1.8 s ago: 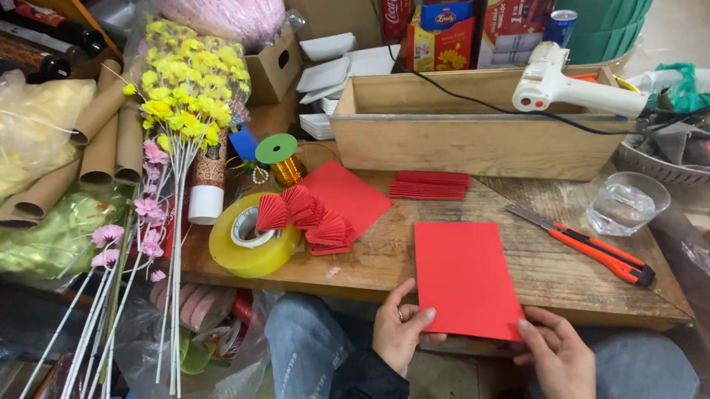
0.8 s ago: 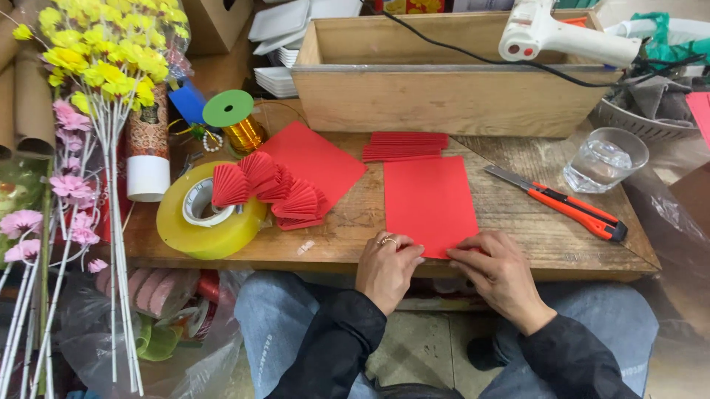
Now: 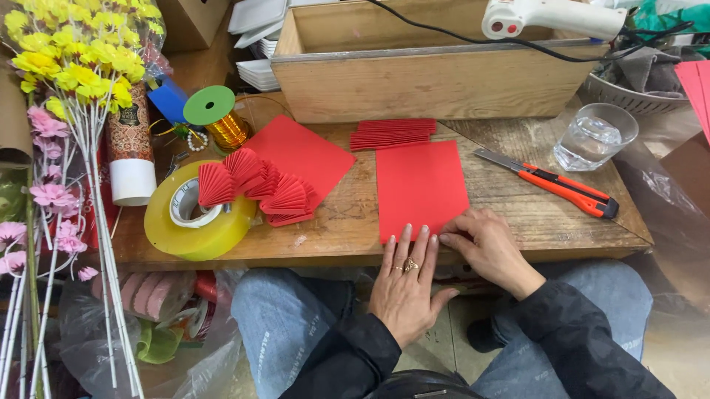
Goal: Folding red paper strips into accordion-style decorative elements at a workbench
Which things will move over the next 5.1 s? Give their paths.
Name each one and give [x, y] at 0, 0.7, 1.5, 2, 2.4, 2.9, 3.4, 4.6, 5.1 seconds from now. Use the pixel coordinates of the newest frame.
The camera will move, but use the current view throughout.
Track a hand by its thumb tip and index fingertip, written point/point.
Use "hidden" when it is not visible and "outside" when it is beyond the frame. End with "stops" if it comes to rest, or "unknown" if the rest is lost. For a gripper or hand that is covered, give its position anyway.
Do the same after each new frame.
red rectangular paper sheet: [422, 191] [422, 191] [422, 191] [425, 191] [426, 190] [424, 191] [424, 191] [436, 197] [444, 199]
left hand: [456, 292]/[436, 238] [454, 292]/[434, 237] [439, 293]/[437, 236] [437, 295]/[438, 237] [440, 297]/[438, 237] [441, 299]/[437, 237] [443, 293]/[441, 236] [401, 302]/[392, 236] [399, 290]/[370, 260]
right hand: [442, 236]/[446, 238] [447, 274]/[446, 240] [441, 280]/[443, 241] [442, 284]/[446, 237] [451, 282]/[453, 237] [460, 276]/[476, 230] [450, 283]/[449, 237] [460, 281]/[458, 240] [472, 280]/[486, 241]

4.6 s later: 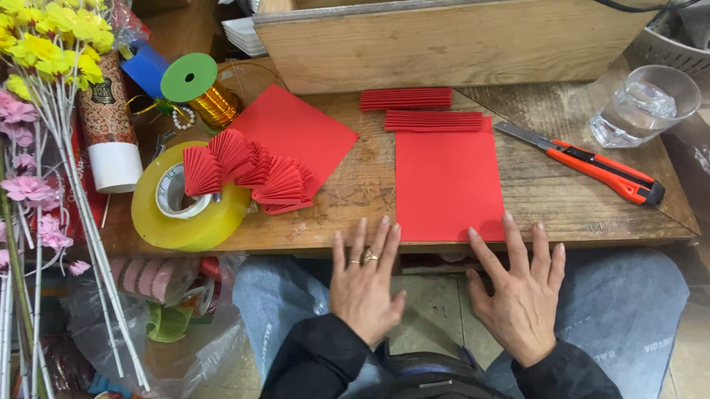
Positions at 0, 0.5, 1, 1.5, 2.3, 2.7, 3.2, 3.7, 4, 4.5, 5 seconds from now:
red rectangular paper sheet: [447, 181] [456, 183] [457, 185] [452, 191] [420, 210] [435, 214] [436, 185] [438, 174] [437, 172] [437, 175] [434, 177]
left hand: [406, 294]/[396, 226] [404, 286]/[372, 254] [418, 245]/[425, 248] [444, 253]/[446, 263] [389, 246]/[388, 198] [439, 262]/[450, 227] [418, 244]/[421, 232] [424, 231]/[424, 226] [427, 230]/[428, 226] [462, 279]/[445, 225] [462, 294]/[443, 230]
right hand: [472, 274]/[471, 231] [485, 273]/[504, 232] [514, 234]/[497, 252] [504, 245]/[503, 258] [545, 275]/[558, 248] [489, 270]/[479, 259] [468, 246]/[465, 238] [472, 221]/[471, 213] [472, 222]/[473, 214] [473, 224]/[474, 220] [472, 231]/[473, 221]

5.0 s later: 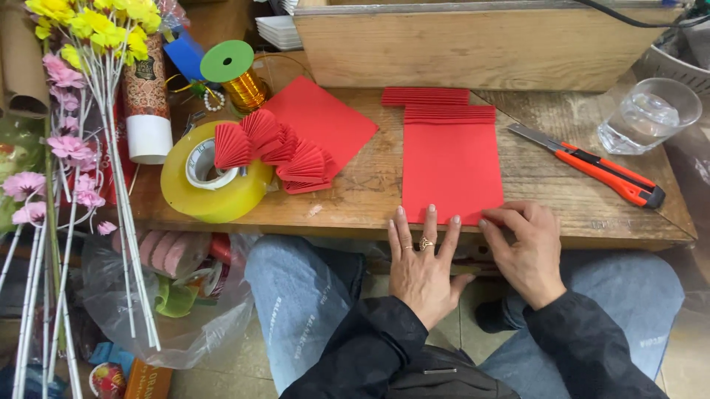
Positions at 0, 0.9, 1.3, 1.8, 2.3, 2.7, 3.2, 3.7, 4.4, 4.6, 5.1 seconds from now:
red rectangular paper sheet: [450, 171] [452, 173] [454, 172] [455, 172] [457, 173] [458, 170] [420, 205] [440, 196] [443, 173] stops
left hand: [469, 281]/[456, 218] [454, 276]/[457, 218] [451, 275]/[457, 216] [461, 285]/[473, 220] [412, 278]/[412, 213] [421, 280]/[411, 211] [430, 242]/[443, 246] [436, 237]/[441, 202] [428, 228]/[432, 225] [430, 216]/[432, 217] [430, 218]/[433, 213]
right hand: [483, 224]/[484, 214] [478, 267]/[488, 215] [504, 260]/[523, 209] [481, 271]/[489, 220] [487, 271]/[492, 219] [503, 267]/[525, 222] [468, 290]/[468, 259] [479, 256]/[478, 241] [470, 226]/[467, 225] [468, 216]/[469, 214] [468, 211]/[469, 206]

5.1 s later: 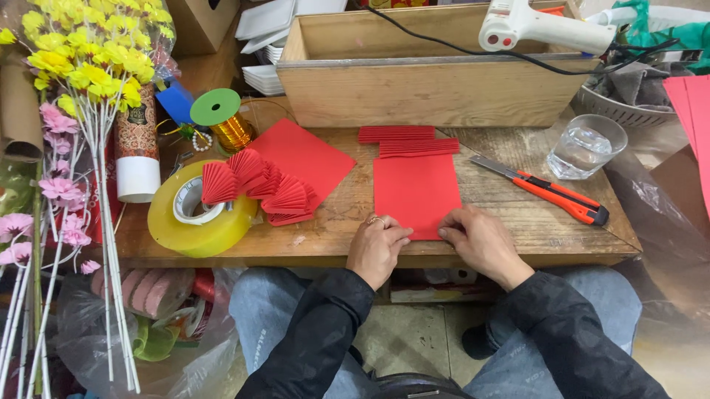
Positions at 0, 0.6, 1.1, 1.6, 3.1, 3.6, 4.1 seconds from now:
red rectangular paper sheet: [417, 196] [415, 197] [416, 196] [416, 196] [421, 232] [437, 249] [451, 284]
left hand: [409, 241]/[412, 237] [417, 249]/[413, 233] [428, 286]/[412, 234] [429, 284]/[408, 233] [408, 270]/[418, 274] [401, 275]/[412, 283] [388, 296]/[398, 301]
right hand: [442, 233]/[443, 229] [441, 234]/[442, 227] [419, 259]/[419, 233] [460, 253]/[458, 231] [459, 286]/[459, 280] [455, 306]/[455, 311] unknown

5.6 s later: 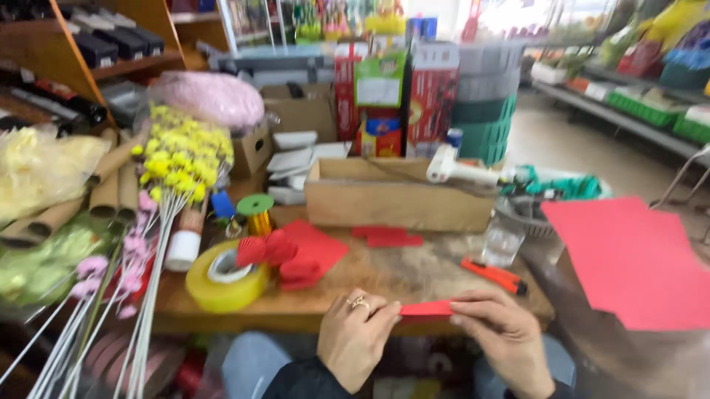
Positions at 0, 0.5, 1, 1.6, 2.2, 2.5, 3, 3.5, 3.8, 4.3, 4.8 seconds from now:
red rectangular paper sheet: [427, 308] [394, 275] [397, 270] stops
left hand: [399, 308]/[398, 302] [393, 304]/[396, 298] [386, 304]/[389, 307] [384, 298]/[386, 305] [384, 296]/[387, 299] [385, 298]/[387, 301] [415, 325]/[394, 291] [411, 327]/[393, 290] [406, 337]/[392, 290] [409, 335]/[392, 290] [428, 344]/[409, 292]
right hand: [456, 315]/[454, 303] [416, 309]/[414, 299] [412, 303]/[409, 299] [414, 305]/[411, 301] [411, 296]/[409, 291] [412, 299]/[410, 294] [411, 298]/[409, 292] [415, 306]/[411, 287] [398, 306]/[396, 286] [427, 308]/[423, 289] [433, 309]/[428, 291]

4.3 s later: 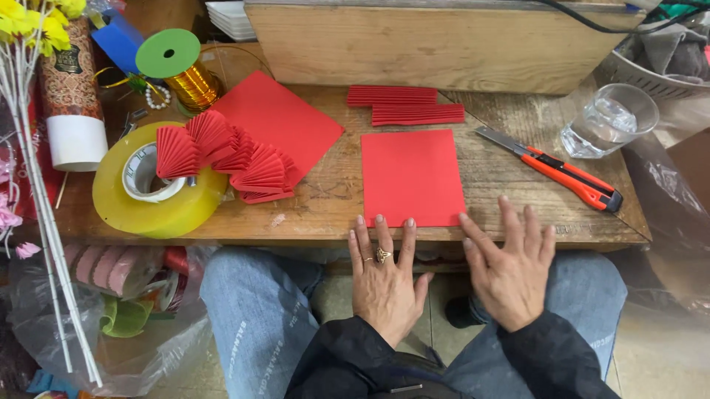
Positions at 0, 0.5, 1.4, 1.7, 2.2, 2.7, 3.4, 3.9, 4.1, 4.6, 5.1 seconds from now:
red rectangular paper sheet: [412, 177] [412, 176] [371, 222] [424, 195] [419, 193] [418, 190] [419, 179] [422, 177] [423, 177] stops
left hand: [430, 277]/[411, 221] [455, 285]/[437, 219] [379, 250]/[386, 248] [410, 240]/[408, 199] [401, 246]/[403, 231] [402, 232]/[401, 233] [395, 220]/[409, 218] [403, 221]/[410, 215] [404, 222]/[410, 217] [404, 230]/[408, 223] [448, 282]/[420, 219]
right hand: [463, 246]/[461, 215] [470, 245]/[467, 217] [461, 286]/[458, 255] [464, 275]/[470, 256] [458, 241]/[454, 231] [444, 230]/[444, 226] [446, 212]/[446, 207] [449, 211]/[451, 206] [449, 213]/[452, 207] [447, 218]/[450, 214] [455, 220]/[452, 214]

